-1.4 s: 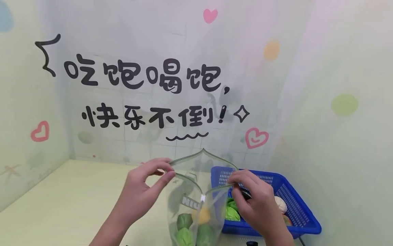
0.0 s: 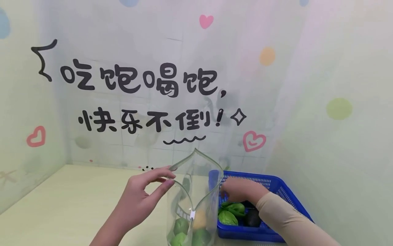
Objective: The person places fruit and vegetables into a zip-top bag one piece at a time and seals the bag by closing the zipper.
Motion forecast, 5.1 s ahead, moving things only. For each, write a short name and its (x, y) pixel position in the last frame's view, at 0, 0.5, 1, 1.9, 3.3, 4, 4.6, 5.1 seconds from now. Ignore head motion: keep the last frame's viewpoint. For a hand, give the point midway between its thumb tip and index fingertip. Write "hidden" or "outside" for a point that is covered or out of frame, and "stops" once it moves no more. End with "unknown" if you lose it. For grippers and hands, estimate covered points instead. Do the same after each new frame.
clear zip-top bag with green rim: (193, 200) (192, 201) (193, 200) (192, 205) (190, 210) (187, 217) (190, 209) (197, 209)
bunch of green chili peppers: (225, 204) (224, 207) (239, 197) (182, 197) hidden hidden hidden hidden
left hand: (169, 180) (167, 182) (168, 182) (168, 185) (172, 192) (173, 202) (165, 190) (164, 188)
right hand: (219, 201) (216, 206) (231, 183) (199, 168) (198, 211) (198, 223) (208, 205) (213, 204)

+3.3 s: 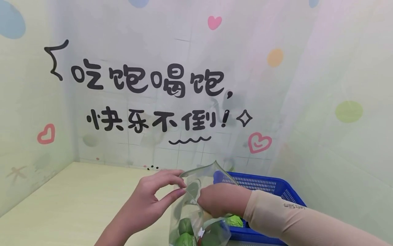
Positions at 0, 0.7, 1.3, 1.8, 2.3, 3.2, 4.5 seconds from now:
clear zip-top bag with green rim: (198, 208) (195, 215) (198, 207) (205, 208) (206, 204) stops
dark avocado: (259, 222) (259, 222) (259, 222) (259, 222) (259, 222) hidden (252, 197)
left hand: (180, 191) (181, 200) (173, 188) (173, 186) (175, 188) stops
right hand: (204, 211) (204, 223) (214, 204) (221, 204) (232, 164) unknown

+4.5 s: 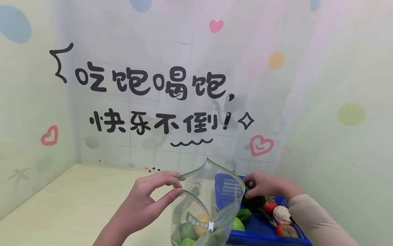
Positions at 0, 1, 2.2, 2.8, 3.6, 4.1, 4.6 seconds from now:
clear zip-top bag with green rim: (206, 206) (209, 204) (203, 205) (202, 205) (200, 206) (198, 207) (199, 209)
dark avocado: (254, 200) (257, 180) (234, 205) (231, 207) (224, 204) (214, 204) (209, 213)
left hand: (176, 192) (180, 192) (179, 196) (182, 197) (182, 198) (183, 199) (185, 203)
right hand: (237, 192) (253, 186) (235, 217) (230, 220) (226, 214) (215, 214) (208, 219)

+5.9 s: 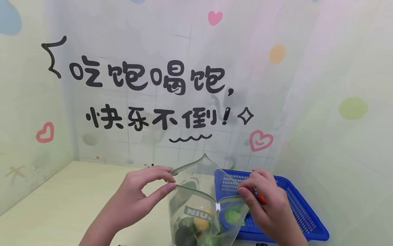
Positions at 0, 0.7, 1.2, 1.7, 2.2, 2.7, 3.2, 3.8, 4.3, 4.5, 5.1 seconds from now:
white garlic-like bulb: (284, 210) (284, 210) (284, 210) (284, 210) (283, 212) (282, 201) (266, 170) (273, 188) (266, 182) (270, 178) (249, 182)
left hand: (170, 188) (175, 190) (173, 192) (174, 191) (174, 193) (173, 193) (173, 194) (173, 194) (173, 195) (173, 195) (179, 200)
right hand: (233, 190) (236, 192) (239, 161) (264, 191) (271, 209) (270, 195) (256, 166) (261, 175) (265, 167) (273, 165) (241, 176)

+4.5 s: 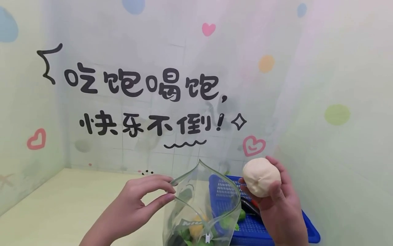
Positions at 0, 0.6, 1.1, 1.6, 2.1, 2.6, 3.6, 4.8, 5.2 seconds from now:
clear zip-top bag with green rim: (201, 206) (199, 208) (200, 208) (203, 207) (202, 204) (202, 204) (198, 204) (189, 200) (190, 201)
white garlic-like bulb: (262, 177) (242, 183) (181, 219) stops
left hand: (170, 198) (175, 202) (175, 202) (170, 194) (168, 189) (168, 190) (162, 178) (161, 175) (165, 184)
right hand: (264, 166) (235, 178) (211, 187) (217, 185) (225, 198) (231, 195) (232, 179) unknown

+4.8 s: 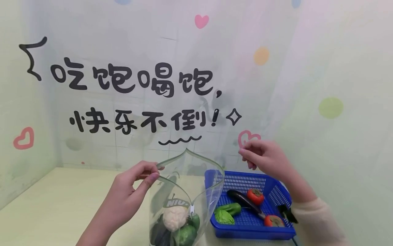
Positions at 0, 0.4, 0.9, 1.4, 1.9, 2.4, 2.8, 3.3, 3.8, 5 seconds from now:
clear zip-top bag with green rim: (183, 200) (184, 200) (183, 201) (184, 201) (183, 201) (184, 202) (181, 204) (177, 200) (175, 202) (185, 209)
small green cucumber: (230, 209) (230, 209) (230, 209) (230, 210) (231, 208) (236, 208) (234, 160) (190, 169) hidden hidden
left hand: (153, 175) (158, 184) (154, 182) (156, 182) (162, 192) (174, 201) (168, 195) (160, 184) (160, 187) (168, 200)

